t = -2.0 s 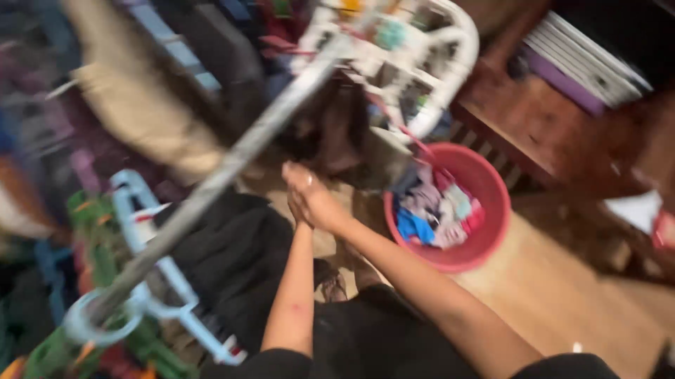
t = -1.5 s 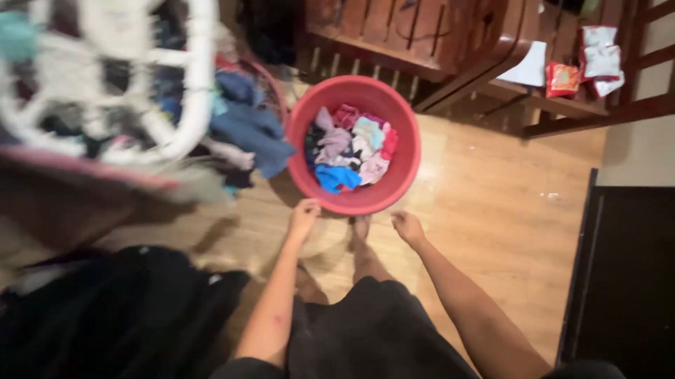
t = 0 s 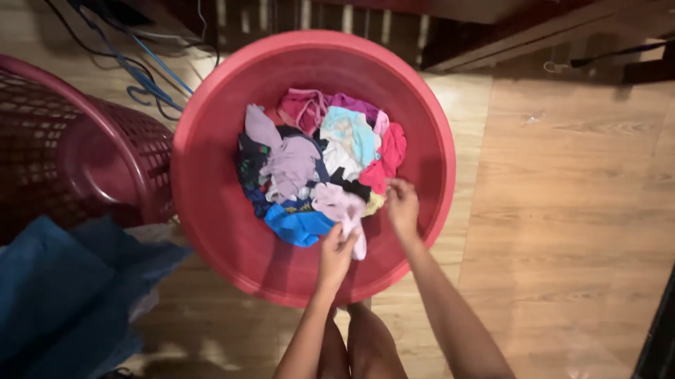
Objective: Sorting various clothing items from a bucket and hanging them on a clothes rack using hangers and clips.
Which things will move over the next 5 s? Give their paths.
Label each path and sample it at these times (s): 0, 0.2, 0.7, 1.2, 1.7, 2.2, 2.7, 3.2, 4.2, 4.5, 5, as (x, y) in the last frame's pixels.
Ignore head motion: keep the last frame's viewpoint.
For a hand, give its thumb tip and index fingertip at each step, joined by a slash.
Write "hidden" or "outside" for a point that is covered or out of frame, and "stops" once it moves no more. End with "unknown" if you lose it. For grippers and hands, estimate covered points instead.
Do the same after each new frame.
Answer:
pale pink underwear: (340, 208) (336, 223) (303, 215) (274, 283) hidden hidden hidden hidden hidden hidden hidden
hot pink underwear: (387, 158) (380, 161) (346, 196) hidden hidden hidden hidden hidden hidden hidden hidden
left hand: (358, 233)/(357, 229) (318, 238)/(324, 232) (302, 240)/(308, 232) (278, 293)/(296, 279) unknown
right hand: (391, 188)/(387, 180) (394, 158)/(400, 143) (353, 220)/(360, 207) (350, 314)/(369, 297) outside unknown

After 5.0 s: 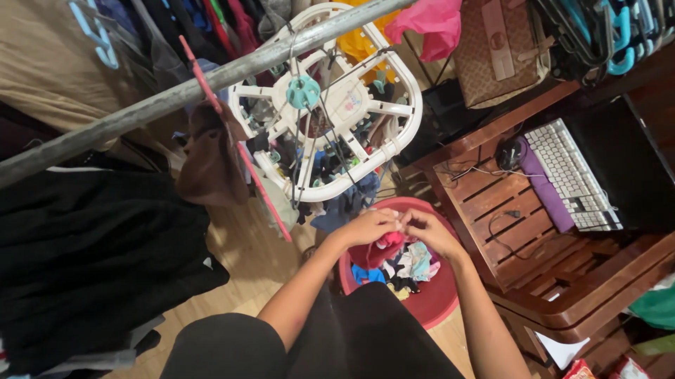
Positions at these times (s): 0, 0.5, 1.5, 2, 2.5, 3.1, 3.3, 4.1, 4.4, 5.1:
pale pink underwear: hidden hidden (339, 194) hidden hidden hidden hidden hidden (326, 225) (298, 186)
hot pink underwear: (389, 241) (368, 231) (299, 200) (323, 182) (345, 212) (325, 195) (323, 200) (315, 219) (312, 227) (288, 200)
white plastic clip hanger: (325, 103) (325, 103) (397, 69) (396, 74) (377, 80) stops
navy blue fabric pouch: hidden hidden hidden hidden hidden (324, 140) (322, 131) (292, 149) (315, 188) (359, 126)
left hand: (397, 227)/(397, 227) (364, 208)/(361, 209) (336, 168)/(328, 151) (336, 142)/(327, 120) (363, 192)/(362, 175) (331, 151)/(316, 130) (337, 151)/(329, 143) (317, 195)/(315, 188) (322, 210)/(314, 205) (323, 211)/(318, 208)
right hand: (405, 228)/(404, 228) (368, 187)/(365, 178) (486, 71)/(473, 79) (488, 67)/(475, 75) (379, 208)/(381, 201) (384, 182)/(382, 174) (354, 180)/(349, 174) (319, 151)/(323, 148) (311, 170)/(315, 149) (402, 119)/(390, 120)

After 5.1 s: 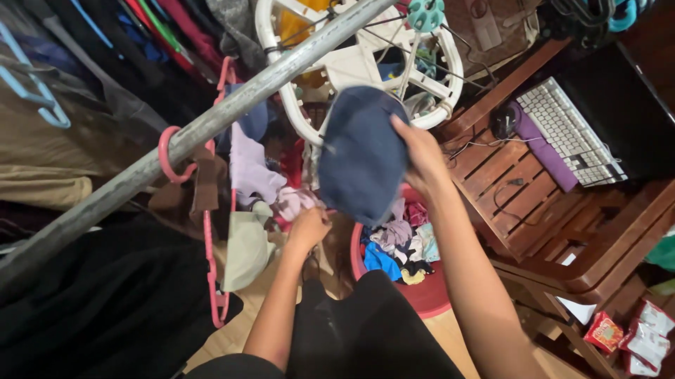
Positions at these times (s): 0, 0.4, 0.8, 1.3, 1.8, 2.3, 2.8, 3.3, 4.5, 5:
pale pink underwear: (295, 202) hidden hidden hidden hidden hidden hidden hidden (332, 191) (366, 210)
hot pink underwear: (287, 219) (322, 220) (305, 156) (320, 182) (313, 206) (312, 204) (323, 209) (316, 200) (323, 213) (355, 233)
navy blue fabric pouch: (363, 154) (331, 61) (346, 52) stops
small grey cloth with black strap: hidden hidden hidden hidden (330, 192) (342, 205) (359, 200) (364, 63) stops
left hand: (326, 223)/(320, 221) (314, 174)/(295, 154) (316, 135)/(292, 99) (323, 152)/(311, 135) (321, 187)/(317, 184) (326, 208)/(324, 201) (324, 193)/(330, 189) (323, 202)/(309, 181) (329, 197)/(324, 192) (359, 218)/(348, 221)
right hand: (397, 119)/(384, 121) (382, 72)/(368, 63) (377, 148)/(375, 138) (325, 136)/(324, 130) (343, 153)/(335, 154) (363, 154)/(359, 146) (361, 189)/(360, 174) (393, 117)/(399, 104) (338, 157)/(334, 153) (377, 192)/(389, 183)

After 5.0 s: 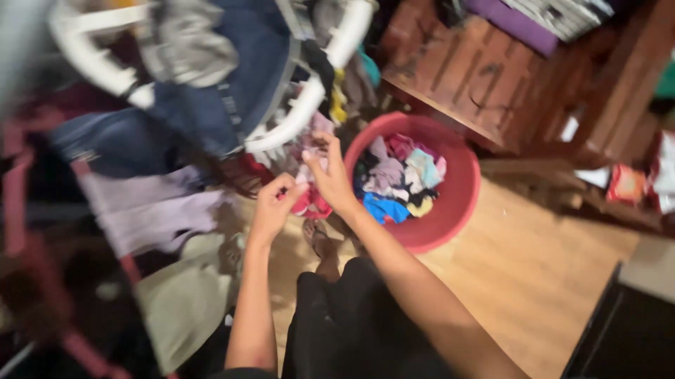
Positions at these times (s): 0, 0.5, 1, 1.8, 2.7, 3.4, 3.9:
pale pink underwear: (307, 177) (421, 178) (452, 179) (446, 151) hidden hidden hidden
hot pink underwear: (310, 204) (422, 199) (451, 201) (447, 177) (341, 192) hidden hidden
light blue and white underwear: (422, 168) (422, 168) (422, 168) (480, 161) (358, 227) (301, 178) (307, 176)
left hand: (306, 188)/(297, 196) (401, 219)/(397, 213) (444, 207)/(444, 205) (442, 185)/(439, 181) (360, 189)/(341, 172) (287, 153)/(289, 148) (302, 161)/(301, 165)
right hand: (307, 154)/(315, 137) (418, 215)/(426, 212) (448, 218)/(445, 211) (486, 178)/(484, 173) (358, 181)/(341, 169) (276, 127)/(276, 109) (292, 142)/(290, 136)

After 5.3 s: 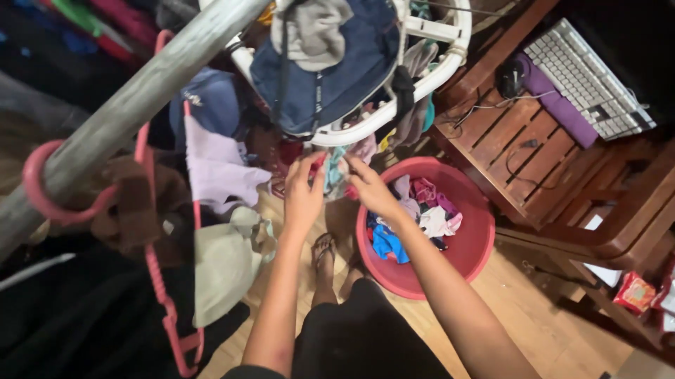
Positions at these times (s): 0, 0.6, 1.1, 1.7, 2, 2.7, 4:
hot pink underwear: (317, 168) hidden hidden hidden (306, 181) stops
light blue and white underwear: (335, 174) (319, 176) (306, 177) hidden hidden hidden hidden
grey furry animal-face hat: hidden hidden hidden (338, 197) (308, 57) (253, 93) (253, 93)
magenta and pink underwear: (430, 195) (430, 195) (430, 195) (430, 195) (430, 195) (430, 195) (439, 244)
left hand: (323, 168)/(323, 157) (348, 161)/(343, 162) (350, 154)/(342, 146) (362, 187)/(336, 140) (342, 48)/outside (403, 253)/(407, 249) (435, 249)/(432, 249)
right hand: (342, 179)/(339, 158) (352, 109)/(362, 93) (365, 128)/(373, 112) (381, 207)/(392, 182) outside (418, 313)/(420, 311) (439, 261)/(442, 261)

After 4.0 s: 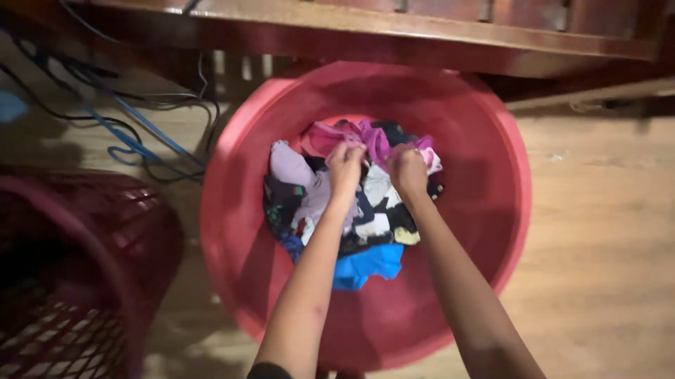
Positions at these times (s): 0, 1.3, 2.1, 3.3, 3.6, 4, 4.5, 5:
magenta and pink underwear: (359, 140) (337, 234) outside hidden hidden hidden hidden hidden
white underwear: (380, 187) (392, 162) (382, 246) hidden hidden hidden hidden hidden
left hand: (366, 149)/(363, 150) (297, 274)/(305, 267) (308, 346)/(280, 316) unknown
right hand: (389, 157)/(394, 153) (375, 196)/(372, 184) (438, 273)/(441, 252) unknown

